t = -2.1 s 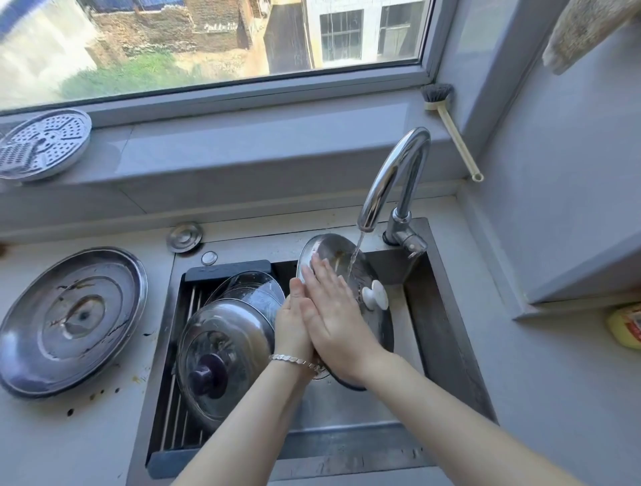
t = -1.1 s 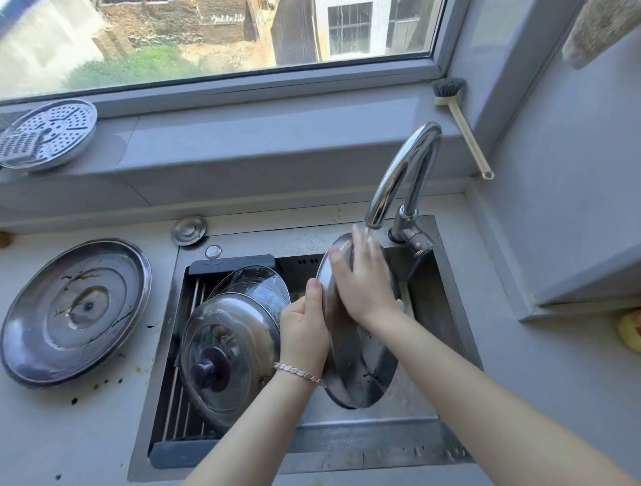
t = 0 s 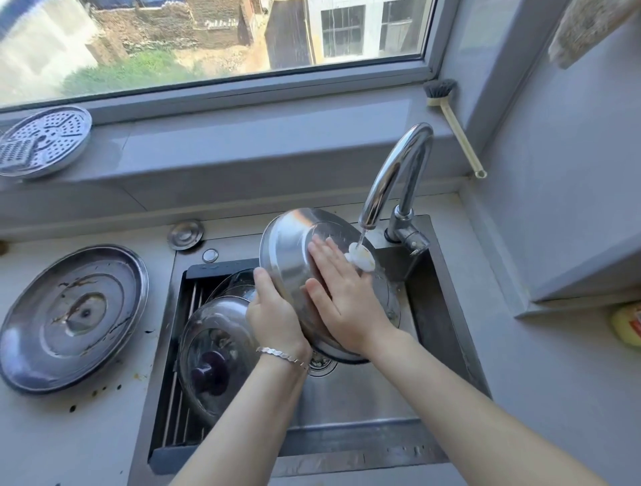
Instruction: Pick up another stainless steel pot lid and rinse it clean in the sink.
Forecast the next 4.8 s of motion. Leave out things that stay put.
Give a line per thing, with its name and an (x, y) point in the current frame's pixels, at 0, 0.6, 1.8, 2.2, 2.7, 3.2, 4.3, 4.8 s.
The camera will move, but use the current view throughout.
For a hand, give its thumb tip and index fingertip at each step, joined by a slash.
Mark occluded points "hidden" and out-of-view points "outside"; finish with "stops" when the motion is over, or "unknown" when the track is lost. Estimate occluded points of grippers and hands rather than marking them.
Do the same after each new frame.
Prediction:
steel pot lid with white knob: (330, 284) (301, 266) (333, 315) (343, 333) (353, 330) (304, 293) (341, 306) (331, 300)
left hand: (257, 264)/(288, 268) (227, 261)/(253, 265) (242, 284)/(280, 285) (261, 286)/(295, 302) (295, 276)/(312, 301) (230, 270)/(247, 292) (289, 257)/(302, 298) (241, 288)/(274, 290)
right hand: (314, 278)/(309, 238) (300, 314)/(305, 267) (375, 251)/(377, 234) (368, 254)/(371, 242) (283, 265)/(298, 282) (329, 253)/(333, 263) (362, 266)/(363, 281) (407, 266)/(386, 278)

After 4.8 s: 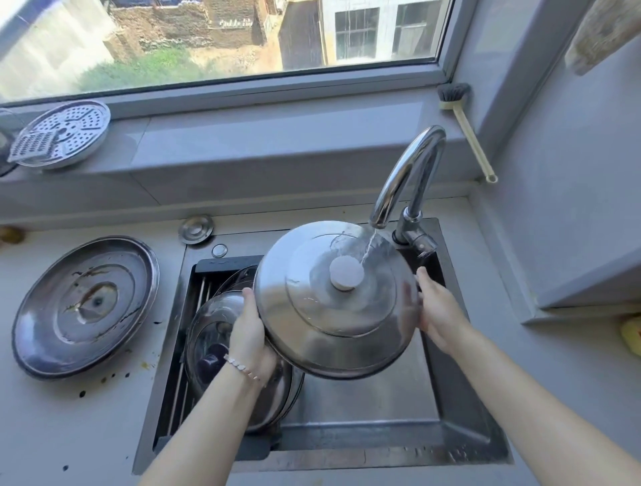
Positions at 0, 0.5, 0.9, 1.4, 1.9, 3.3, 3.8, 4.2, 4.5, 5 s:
steel pot lid with white knob: (339, 298) (383, 291) (356, 327) (385, 332) (374, 288) (335, 320) (398, 342) (393, 354) (310, 307) (220, 317)
left hand: (250, 282)/(283, 286) (296, 303)/(321, 310) (311, 304)/(316, 323) (367, 336)/(365, 315) (276, 295)/(320, 290) (312, 311)/(291, 322) (307, 346)/(311, 346) (272, 368)/(279, 366) (206, 374)/(216, 373) (138, 402)/(147, 397)
right hand: (415, 267)/(393, 278) (454, 254)/(449, 248) (413, 286)/(396, 313) (432, 327)/(423, 331) (440, 276)/(434, 276) (316, 395)/(311, 363) (430, 310)/(430, 316) (429, 320)/(426, 321) (359, 268)/(352, 271) (244, 282)/(244, 294)

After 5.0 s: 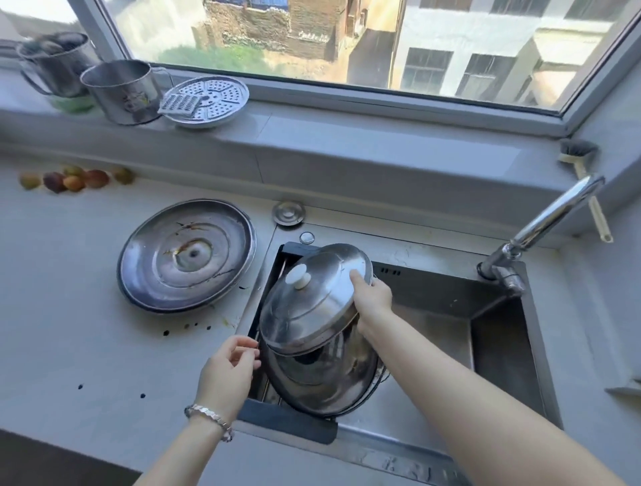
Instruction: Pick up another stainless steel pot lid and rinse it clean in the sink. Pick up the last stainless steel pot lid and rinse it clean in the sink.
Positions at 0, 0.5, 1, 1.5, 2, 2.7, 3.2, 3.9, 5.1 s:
large steel pot lid with black knob: (186, 256) (186, 256) (184, 253) (239, 223) (422, 334) (425, 314) (432, 314) (449, 321) (437, 307)
chrome faucet handle: (511, 282) (511, 282) (511, 282) (511, 282) (511, 282) (516, 277) (518, 280) (529, 280) (529, 280)
left hand: (247, 350)/(260, 348) (220, 338)/(228, 335) (197, 290)/(204, 286) (203, 278)/(199, 268) (357, 327)/(367, 317) (372, 266)/(382, 287) (377, 265)/(387, 286) (387, 273)/(388, 285) (369, 285)/(383, 295)
right hand: (354, 271)/(351, 282) (344, 289)/(361, 281) (327, 294)/(320, 286) (371, 292)/(365, 290) (538, 337)/(512, 342) (498, 276)/(495, 291) (504, 290)/(500, 295) (426, 336)/(416, 292) (457, 322)/(472, 283)

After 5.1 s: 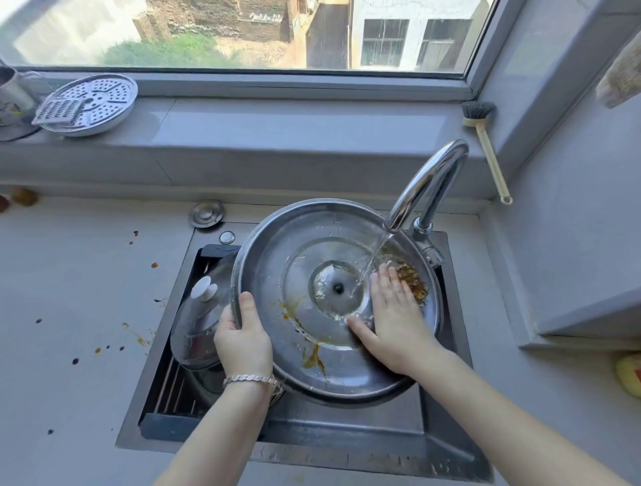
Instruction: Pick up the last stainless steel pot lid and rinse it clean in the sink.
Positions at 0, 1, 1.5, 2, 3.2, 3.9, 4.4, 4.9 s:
large steel pot lid with black knob: (337, 297) (370, 330) (306, 333) (349, 330) (311, 273) (310, 272) (333, 309) (356, 347)
left hand: (243, 289)/(262, 296) (263, 294)/(280, 304) (257, 263)/(241, 300) (277, 278)/(276, 308) (210, 278)/(232, 301) (216, 283)/(238, 309) (239, 295)/(258, 315) (266, 313)/(280, 340)
right hand: (344, 312)/(368, 267) (299, 349)/(289, 297) (383, 338)/(389, 323) (366, 291)/(397, 277) (341, 358)/(336, 323) (295, 393)/(287, 342) (358, 290)/(379, 255) (314, 400)/(294, 353)

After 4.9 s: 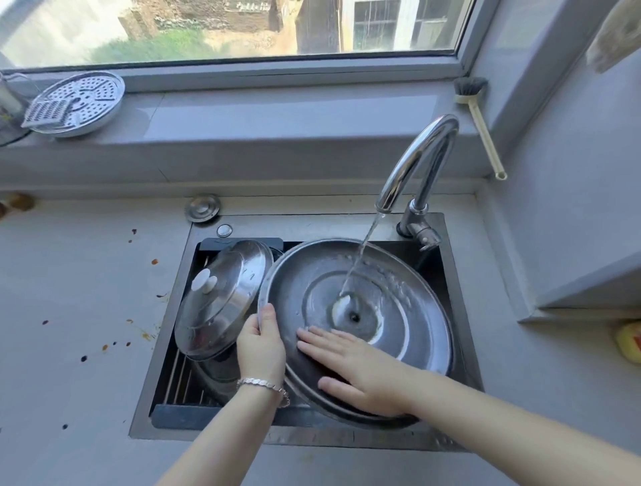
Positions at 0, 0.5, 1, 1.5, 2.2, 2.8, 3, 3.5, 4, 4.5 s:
large steel pot lid with black knob: (355, 328) (366, 320) (380, 328) (360, 303) (351, 316) (342, 295) (353, 295) (355, 288) (307, 273) (314, 276)
left hand: (265, 300)/(280, 325) (342, 278)/(337, 311) (352, 285)/(327, 324) (279, 265)/(309, 275) (281, 274)/(307, 301) (268, 269)/(274, 311) (274, 257)/(299, 286) (270, 252)/(300, 259) (214, 257)/(247, 266) (234, 268)/(269, 282)
right hand: (315, 380)/(295, 337) (404, 322)/(371, 309) (389, 282)/(366, 258) (288, 303)/(286, 267) (295, 266)/(315, 230) (376, 215)/(388, 226) (296, 234)/(312, 207) (285, 283)/(277, 251) (354, 302)/(365, 268) (329, 275)/(351, 262)

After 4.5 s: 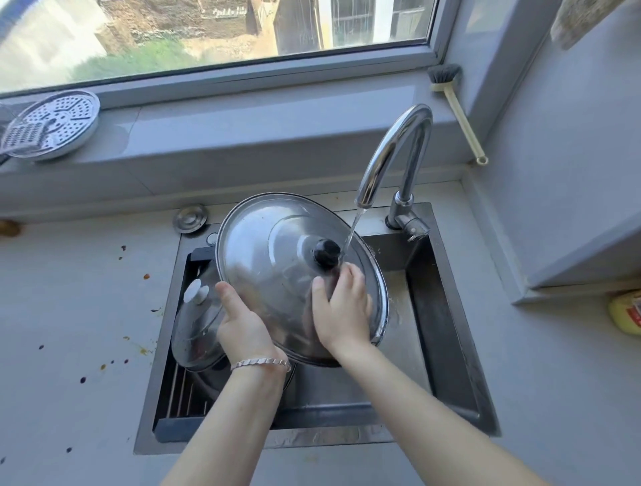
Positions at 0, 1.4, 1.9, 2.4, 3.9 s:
large steel pot lid with black knob: (301, 278) (316, 305) (311, 279) (321, 299) (351, 333)
left hand: (218, 276)/(256, 287) (216, 279)/(248, 297) (223, 249)/(252, 272) (231, 252)/(258, 273) (328, 283)/(326, 295)
right hand: (317, 275)/(340, 259) (337, 251)/(324, 231) (322, 251)/(337, 246) (367, 259)/(360, 266) (386, 285)/(380, 277)

